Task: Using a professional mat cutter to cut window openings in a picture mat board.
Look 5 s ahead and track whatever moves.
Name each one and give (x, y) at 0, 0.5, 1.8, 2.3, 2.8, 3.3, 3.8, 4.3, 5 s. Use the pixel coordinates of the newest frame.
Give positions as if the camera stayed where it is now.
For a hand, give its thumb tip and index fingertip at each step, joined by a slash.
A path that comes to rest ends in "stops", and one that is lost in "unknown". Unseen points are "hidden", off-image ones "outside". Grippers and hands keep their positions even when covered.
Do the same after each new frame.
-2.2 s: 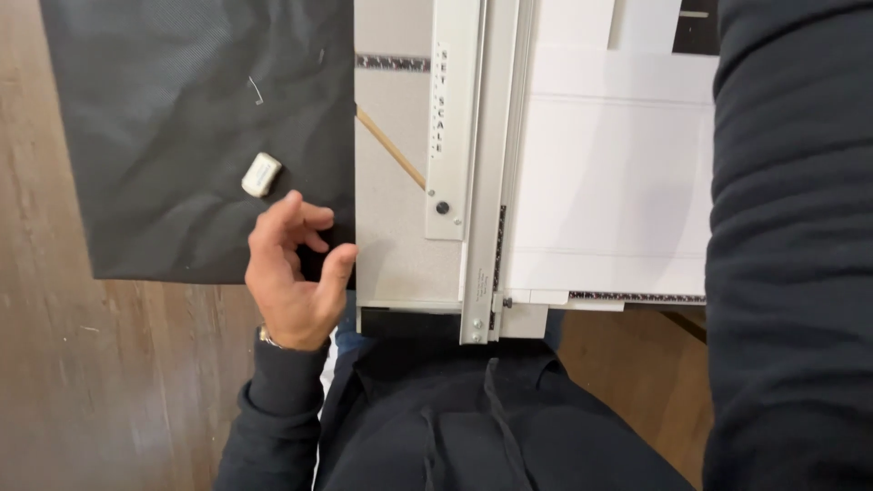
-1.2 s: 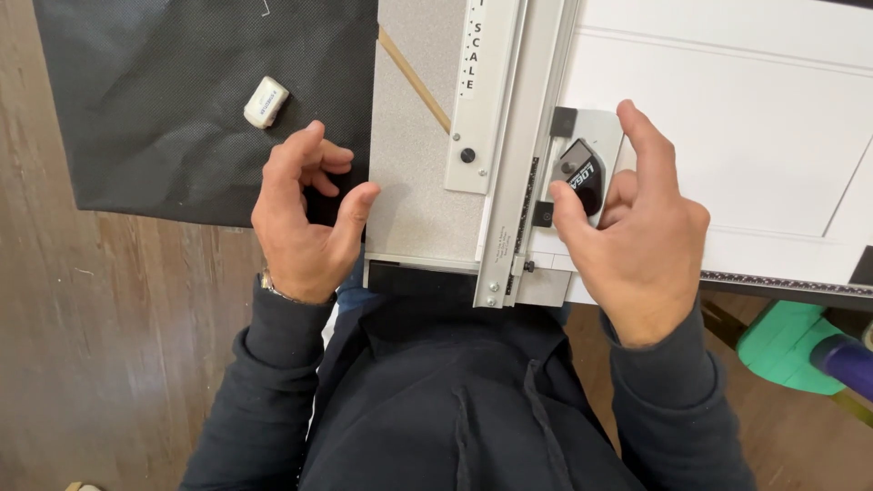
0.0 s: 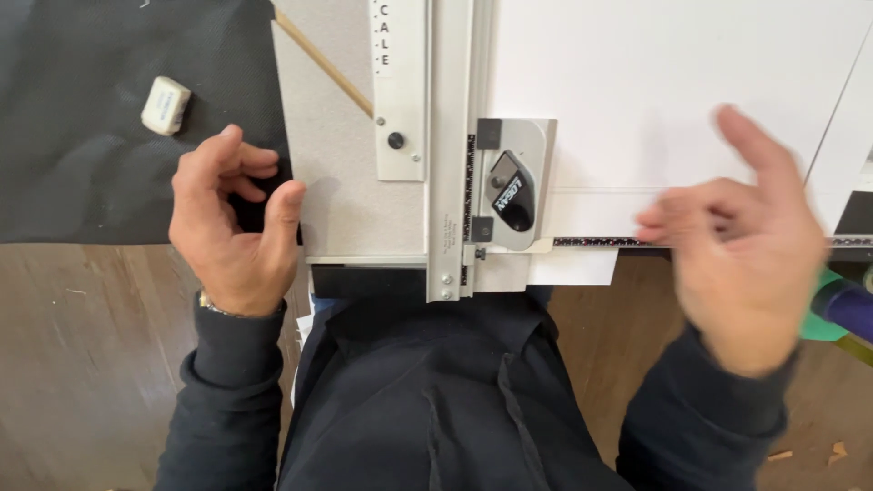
silver and black Logan cutter head: (513, 184) (513, 184) (513, 184) (513, 184) (513, 184) (513, 184) (513, 184) (513, 184) (501, 152)
small rail stop with black thumbscrew: (475, 254) (475, 254) hidden hidden hidden hidden hidden hidden (468, 218)
left hand: (303, 177)/(233, 139) (315, 167)/(269, 137) (474, 229)/(475, 204) (467, 238)/(477, 208) (472, 229)/(471, 209) (474, 224)/(471, 208) (477, 230)/(475, 202) (471, 226)/(478, 196) (480, 229)/(473, 202)
right hand: (655, 194)/(713, 117) (835, 224)/(817, 223) (721, 168)/(737, 144) (509, 265)/(516, 258) (469, 299)/(483, 292) (466, 305)/(480, 296) (497, 272)/(512, 267) (481, 275)/(497, 270) (507, 150)/(545, 83)

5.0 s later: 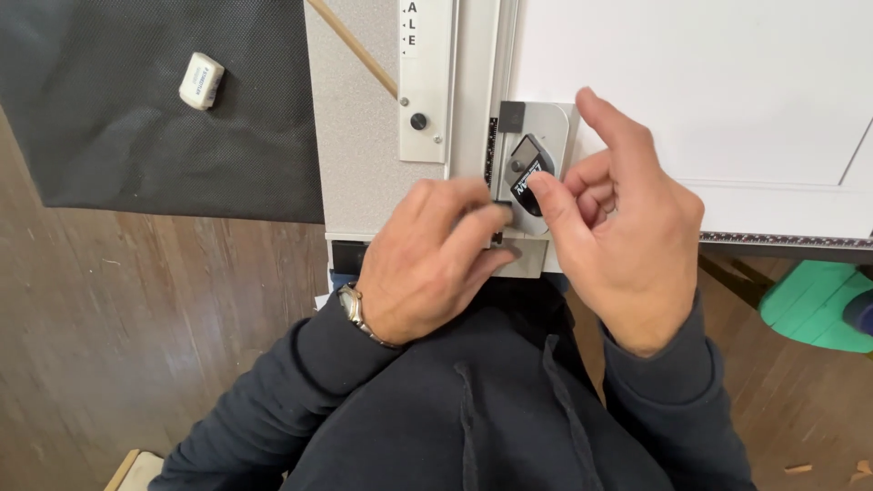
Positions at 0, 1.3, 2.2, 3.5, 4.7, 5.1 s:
silver and black Logan cutter head: (533, 168) (538, 203) (538, 191) stops
small rail stop with black thumbscrew: (494, 239) (498, 262) (498, 256) stops
left hand: (505, 254)/(500, 228) (491, 283)/(499, 235) (494, 273)/(502, 221) stops
right hand: (542, 176)/(591, 105) (516, 280)/(507, 254) (514, 265)/(510, 248) (515, 261)/(513, 246) (525, 256)/(518, 245) (524, 261)/(513, 246)

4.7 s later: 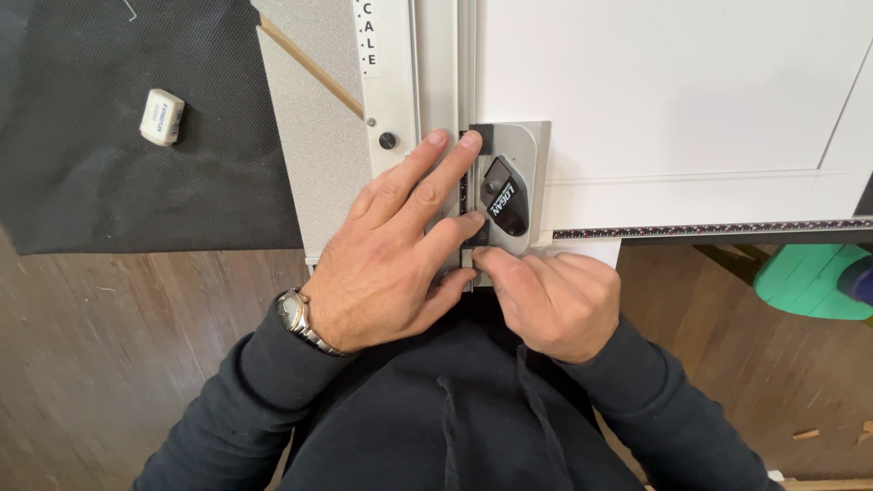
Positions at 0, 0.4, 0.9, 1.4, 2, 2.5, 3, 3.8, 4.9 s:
silver and black Logan cutter head: (510, 188) (507, 188) (511, 194) (511, 194) (518, 195) (516, 192) (525, 181) (530, 117) (529, 118)
left hand: (470, 273)/(472, 219) (470, 269)/(472, 220) (470, 275)/(473, 224) (470, 276)/(471, 226) (475, 273)/(472, 231) (475, 275)/(474, 227) (474, 299)/(449, 200) stops
right hand: (502, 256)/(492, 245) (501, 260)/(488, 246) (507, 260)/(491, 252) (511, 264)/(492, 256) (511, 262)/(493, 255) (512, 259)/(499, 257) (522, 247)/(563, 192) (543, 150)/(584, 53) (536, 156)/(566, 40)

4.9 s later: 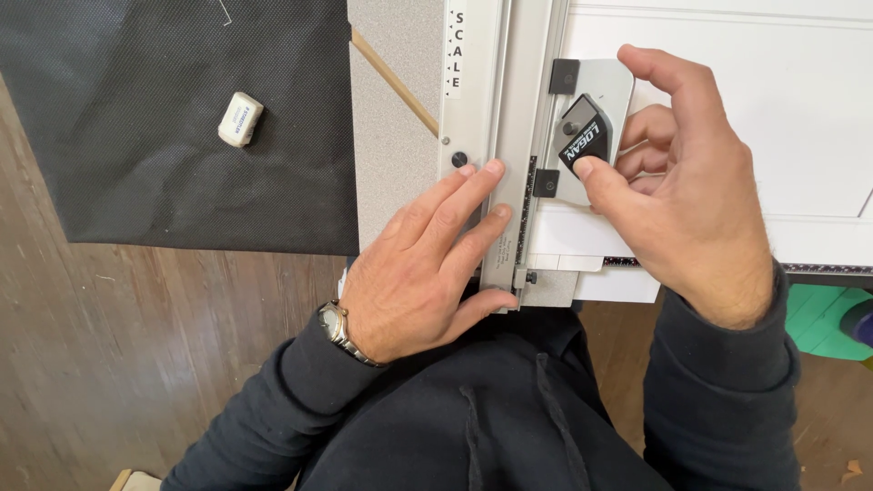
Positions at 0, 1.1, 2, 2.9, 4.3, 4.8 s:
silver and black Logan cutter head: (584, 131) (583, 132) (585, 134) (554, 210) (580, 222) (576, 222)
left hand: (516, 305)/(501, 209) (516, 304)/(500, 210) (517, 301)/(501, 206) (538, 303)/(533, 162) (527, 307)/(506, 185) (522, 306)/(505, 187)
right hand: (586, 169)/(631, 59) (580, 168)/(633, 61) (570, 162)/(629, 53) (539, 354)/(558, 331) (559, 268)/(637, 155) (579, 260)/(608, 160)

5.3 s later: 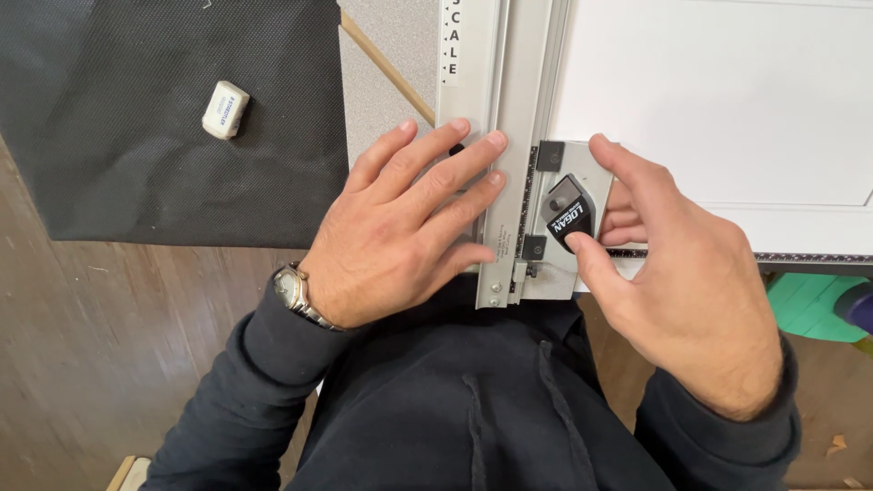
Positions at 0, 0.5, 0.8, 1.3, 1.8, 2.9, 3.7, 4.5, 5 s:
silver and black Logan cutter head: (569, 206) (567, 209) (568, 210) (568, 207) (573, 207) (576, 202) (576, 188) (581, 169) (594, 121)
left hand: (492, 264)/(495, 175) (485, 242)/(497, 182) (483, 244)/(506, 160) (475, 203)/(491, 148) (470, 208)/(487, 149) (470, 218)/(488, 165) (468, 219)/(488, 168) (473, 215)/(490, 167) (527, 54)/outside
right hand: (570, 245)/(601, 141) (566, 248)/(600, 148) (566, 248)/(604, 149) (561, 248)/(602, 149) (564, 252)/(606, 151) (565, 245)/(626, 154) (542, 214)/(631, 97) (558, 212)/(645, 97) (569, 170)/(668, 48)

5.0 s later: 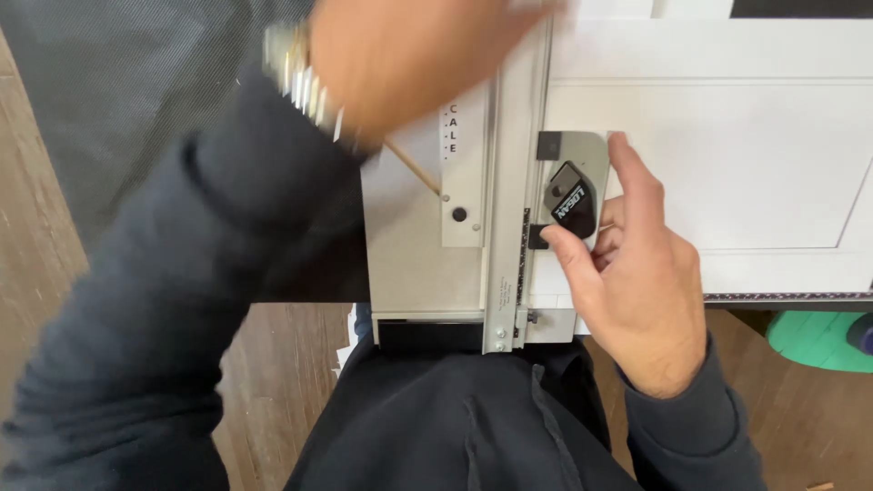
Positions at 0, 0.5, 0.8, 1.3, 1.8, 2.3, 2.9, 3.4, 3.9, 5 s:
silver and black Logan cutter head: (570, 195) (574, 197) (576, 199) (581, 198) (578, 205) (573, 197) (557, 181) (551, 134) (545, 127) (545, 141)
small rail stop with black thumbscrew: hidden hidden hidden hidden hidden hidden (534, 99) (525, 44) (511, 46) (516, 57)
left hand: (508, 145)/(519, 105) (560, 79)/(569, 39) (481, 69)/(484, 47) (472, 82)/(473, 63) (587, 30)/outside (565, 42)/(568, 8) (518, 151)/(551, 55) (505, 103)/outside (503, 95)/outside (496, 108)/(504, 6)
right hand: (552, 234)/(625, 138) (552, 240)/(628, 141) (555, 240)/(630, 139) (561, 238)/(638, 139) (557, 242)/(634, 138) (554, 254)/(629, 144) (679, 190)/(725, 67) (542, 30)/(539, 11) (524, 40)/(537, 30) outside

